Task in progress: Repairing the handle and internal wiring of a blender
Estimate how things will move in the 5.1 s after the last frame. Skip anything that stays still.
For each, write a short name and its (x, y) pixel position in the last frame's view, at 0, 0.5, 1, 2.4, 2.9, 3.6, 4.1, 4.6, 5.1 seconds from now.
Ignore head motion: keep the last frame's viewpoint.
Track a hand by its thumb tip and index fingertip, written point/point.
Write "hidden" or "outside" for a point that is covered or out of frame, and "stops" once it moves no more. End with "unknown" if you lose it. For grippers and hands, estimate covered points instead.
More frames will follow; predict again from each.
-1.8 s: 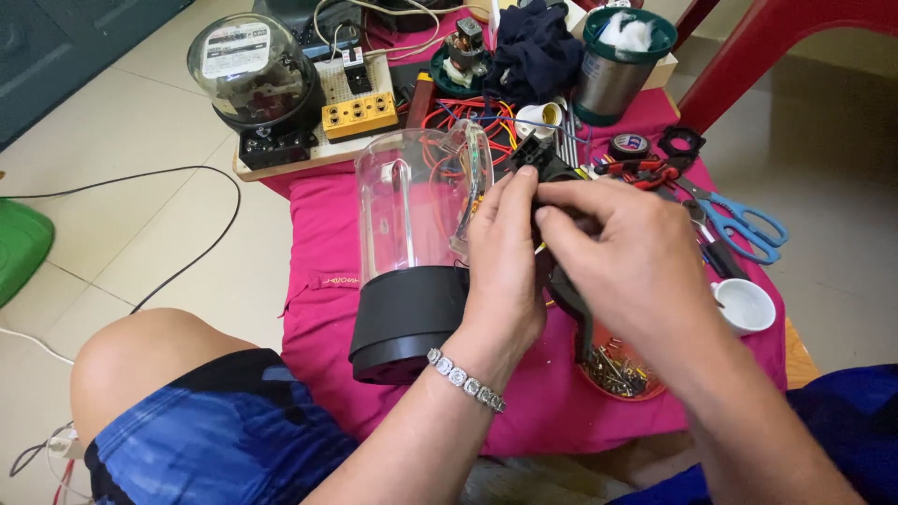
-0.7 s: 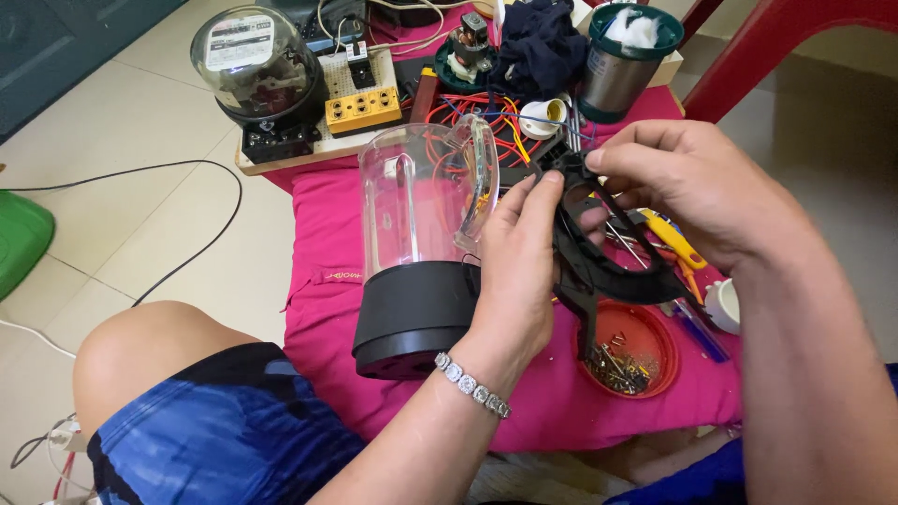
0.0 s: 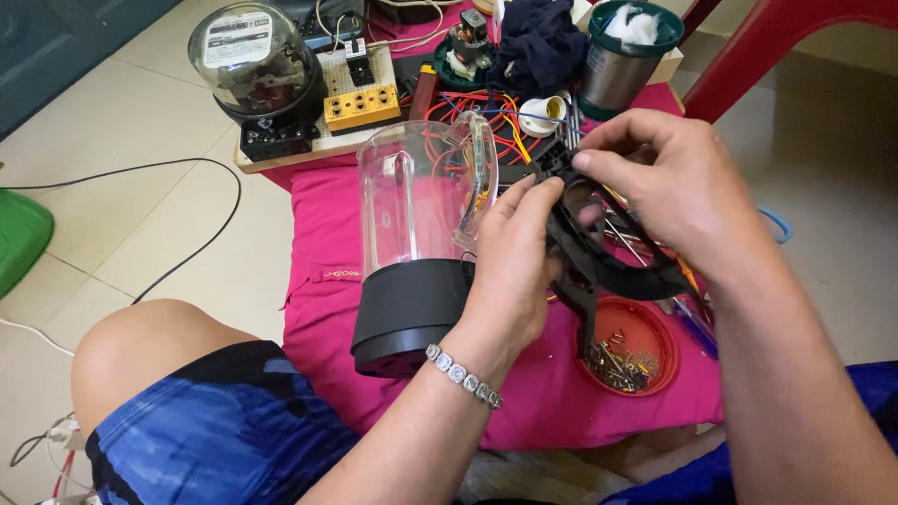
black plastic handle half: (589, 241) (586, 232) (563, 179) (584, 178) (574, 185) (568, 192) (569, 190) (568, 195) (576, 183)
left hand: (549, 186)/(559, 171) (545, 179)/(559, 170) (510, 169)/(530, 162) (544, 154)/(546, 143) (551, 185)/(547, 159) (543, 203)/(534, 160) (539, 193)/(508, 133) (537, 199)/(505, 115) (558, 180)/(554, 153)
right hand: (585, 166)/(583, 160) (585, 166)/(568, 152) (547, 240)/(554, 198) (619, 217)/(610, 209) (606, 208)/(609, 207) (590, 221)/(588, 206) (609, 207)/(607, 193) (606, 219)/(605, 202) (617, 214)/(614, 194)

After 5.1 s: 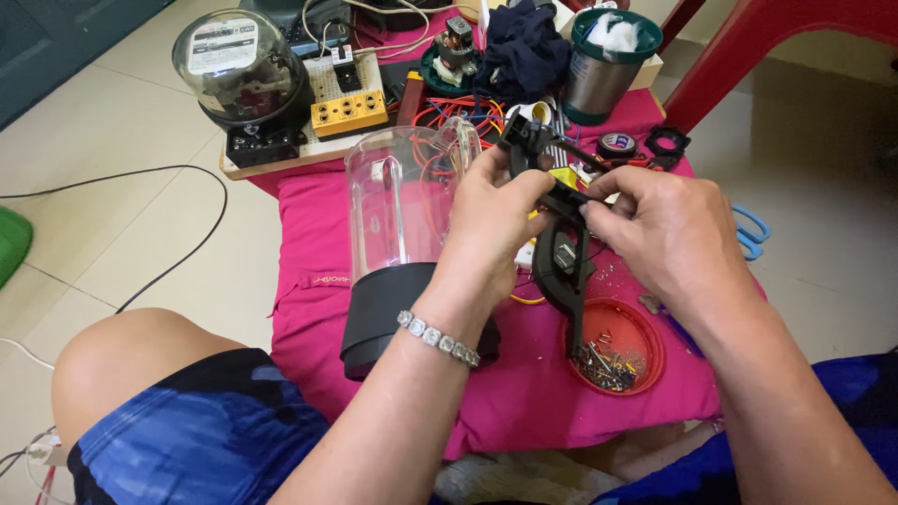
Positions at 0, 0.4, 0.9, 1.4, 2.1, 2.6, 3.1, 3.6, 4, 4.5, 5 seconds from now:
black plastic handle half: (558, 182) (558, 175) (548, 163) (516, 137) (456, 142) (421, 141) (377, 138) (364, 149) (419, 165) (460, 176) (482, 186)
left hand: (541, 179)/(537, 153) (544, 169)/(558, 171) (549, 172)/(544, 171) (522, 141)/(500, 136) (453, 128)/(431, 115) (390, 119)/(390, 107) (341, 98)/(347, 76) (326, 101)/(344, 93) (384, 122)/(399, 126) (444, 140)/(456, 147) (475, 160)/(486, 156)
right hand: (599, 212)/(596, 193) (598, 207)/(600, 192) (597, 209)/(600, 183) (535, 224)/(551, 231) (520, 216)/(525, 218) (523, 239)/(520, 219) (492, 252)/(495, 229) (485, 249)/(480, 234) (506, 247)/(483, 205) (501, 220)/(477, 232) (504, 218)/(488, 226)

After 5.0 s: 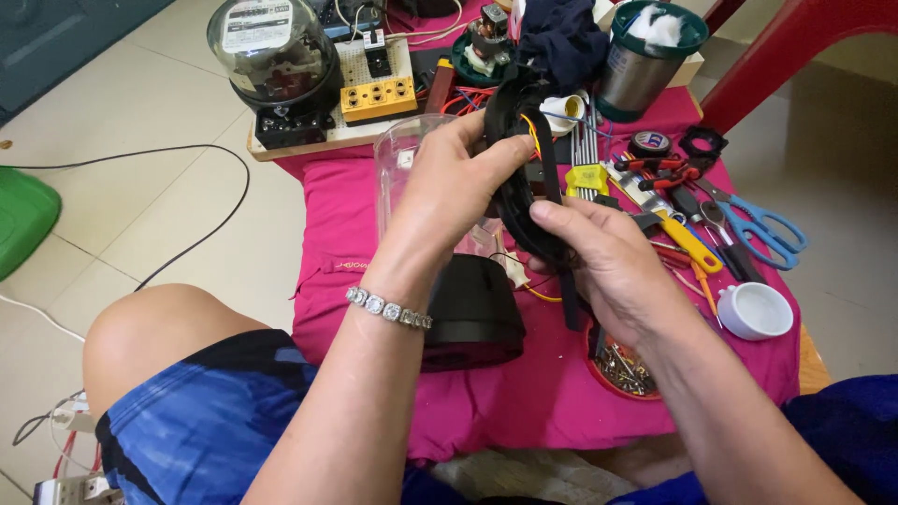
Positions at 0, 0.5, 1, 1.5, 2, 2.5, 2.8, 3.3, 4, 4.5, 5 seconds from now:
black plastic handle half: (522, 175) (522, 175) (523, 175) (504, 158) (500, 152) (515, 148) (514, 149) (515, 145) (524, 129) (532, 129) (535, 134)
left hand: (518, 147)/(528, 144) (519, 143)/(526, 142) (518, 148)/(527, 138) (498, 139)/(504, 133) (500, 136)/(503, 130) (511, 132)/(514, 120) (511, 131)/(519, 115) (512, 130)/(515, 122) (502, 176)/(507, 105) (505, 176)/(503, 103) (515, 191)/(506, 104)
right hand: (543, 209)/(524, 217) (548, 202)/(526, 208) (552, 201)/(535, 220) (540, 214)/(540, 197) (531, 213)/(530, 207) (540, 210)/(569, 164) (549, 200)/(557, 159) (544, 203)/(565, 150) (548, 205)/(579, 145) (546, 197)/(587, 145) (548, 200)/(587, 149)

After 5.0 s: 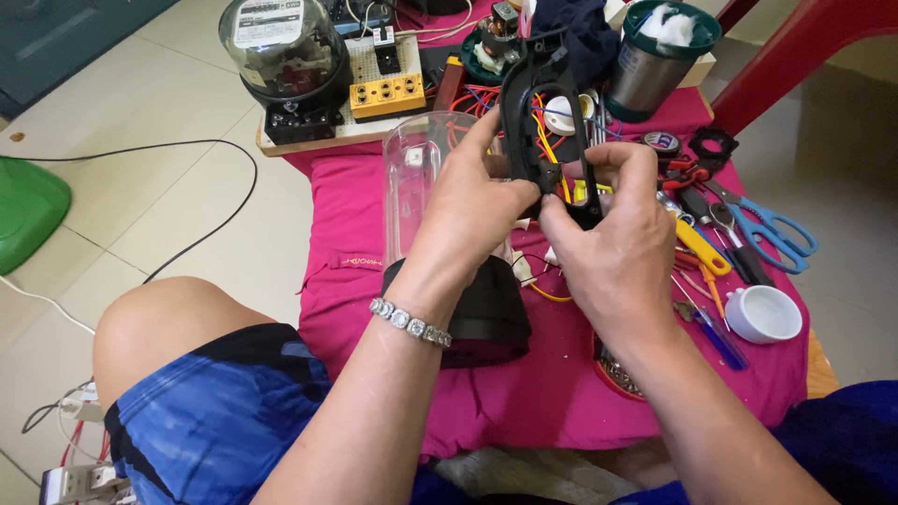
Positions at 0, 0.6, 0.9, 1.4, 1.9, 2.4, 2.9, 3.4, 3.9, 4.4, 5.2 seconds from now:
black plastic handle half: (544, 137) (548, 141) (543, 156) (519, 139) (518, 152) (512, 141) (514, 155) (497, 170) (426, 155) (478, 187) (486, 182)
left hand: (522, 195)/(515, 106) (528, 174)/(523, 121) (512, 126)/(560, 123) (479, 107)/(529, 90) (474, 113)/(528, 104) (507, 132)/(522, 138) (497, 137)/(519, 137) (466, 132)/(490, 130) (424, 116)/(429, 131) (484, 131)/(485, 134) (516, 121)/(486, 121)
right hand: (556, 204)/(597, 154) (558, 200)/(589, 167) (563, 190)/(575, 165) (542, 165)/(552, 132) (583, 60)/(580, 58) (555, 71)/(558, 60) (552, 81)/(556, 88) (518, 103)/(522, 101) (547, 148)/(546, 139) (545, 143)/(542, 133) (523, 174)/(521, 160)

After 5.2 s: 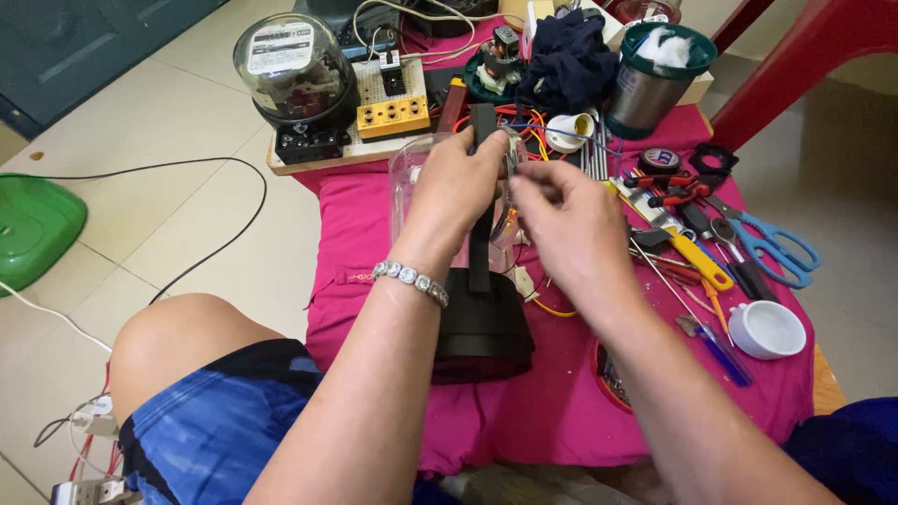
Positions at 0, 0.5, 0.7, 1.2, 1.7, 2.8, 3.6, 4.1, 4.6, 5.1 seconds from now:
black plastic handle half: (483, 196) (495, 191) (499, 192) (500, 129) (492, 133) (446, 124) (475, 143) (513, 140) (498, 128) (498, 129)
clear blender jar with black base: (466, 261) (466, 261) (466, 261) (466, 261) (466, 261) (444, 263) stops
left hand: (510, 138)/(482, 137) (531, 138)/(494, 142) (533, 144)/(507, 158) (544, 164)/(510, 166) (532, 170)/(491, 118) (470, 164)/(425, 109) (485, 188)/(508, 119) (491, 144)/(493, 138) (470, 116)/(486, 113) (470, 101)/(451, 161)
right hand: (518, 188)/(516, 175) (510, 248)/(512, 190) (515, 259)/(513, 200) (510, 271)/(493, 263) (500, 281)/(507, 281) (529, 217)/(514, 198) (542, 261)/(558, 252) (538, 282)/(557, 281) (559, 158)/(569, 133) (588, 145)/(584, 129)

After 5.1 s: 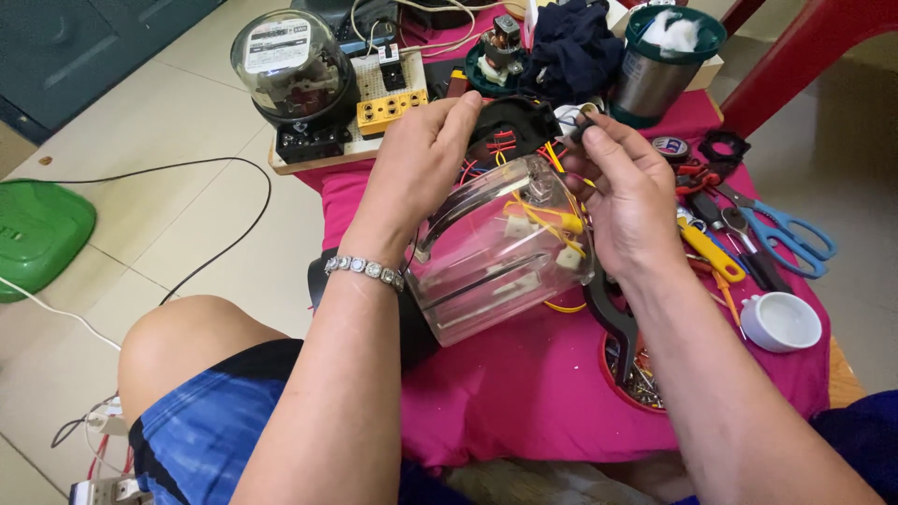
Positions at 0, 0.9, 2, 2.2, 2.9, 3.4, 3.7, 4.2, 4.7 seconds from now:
black plastic handle half: (502, 123) (497, 125) (504, 113) stops
left hand: (474, 96)/(455, 157) (448, 63)/(501, 114) (485, 122)/(479, 96) (477, 106)/(479, 92) (476, 101)/(474, 89) (470, 98)/(471, 90) (469, 98)/(470, 90) (469, 110)/(482, 90) (471, 122)/(485, 99)
right hand: (596, 138)/(591, 121) (556, 146)/(560, 131) (546, 133)/(560, 104) (549, 134)/(574, 107) (557, 122)/(551, 123) (553, 122)/(549, 118) (550, 124)/(541, 118) (557, 125)/(545, 123) (545, 130)/(543, 101)

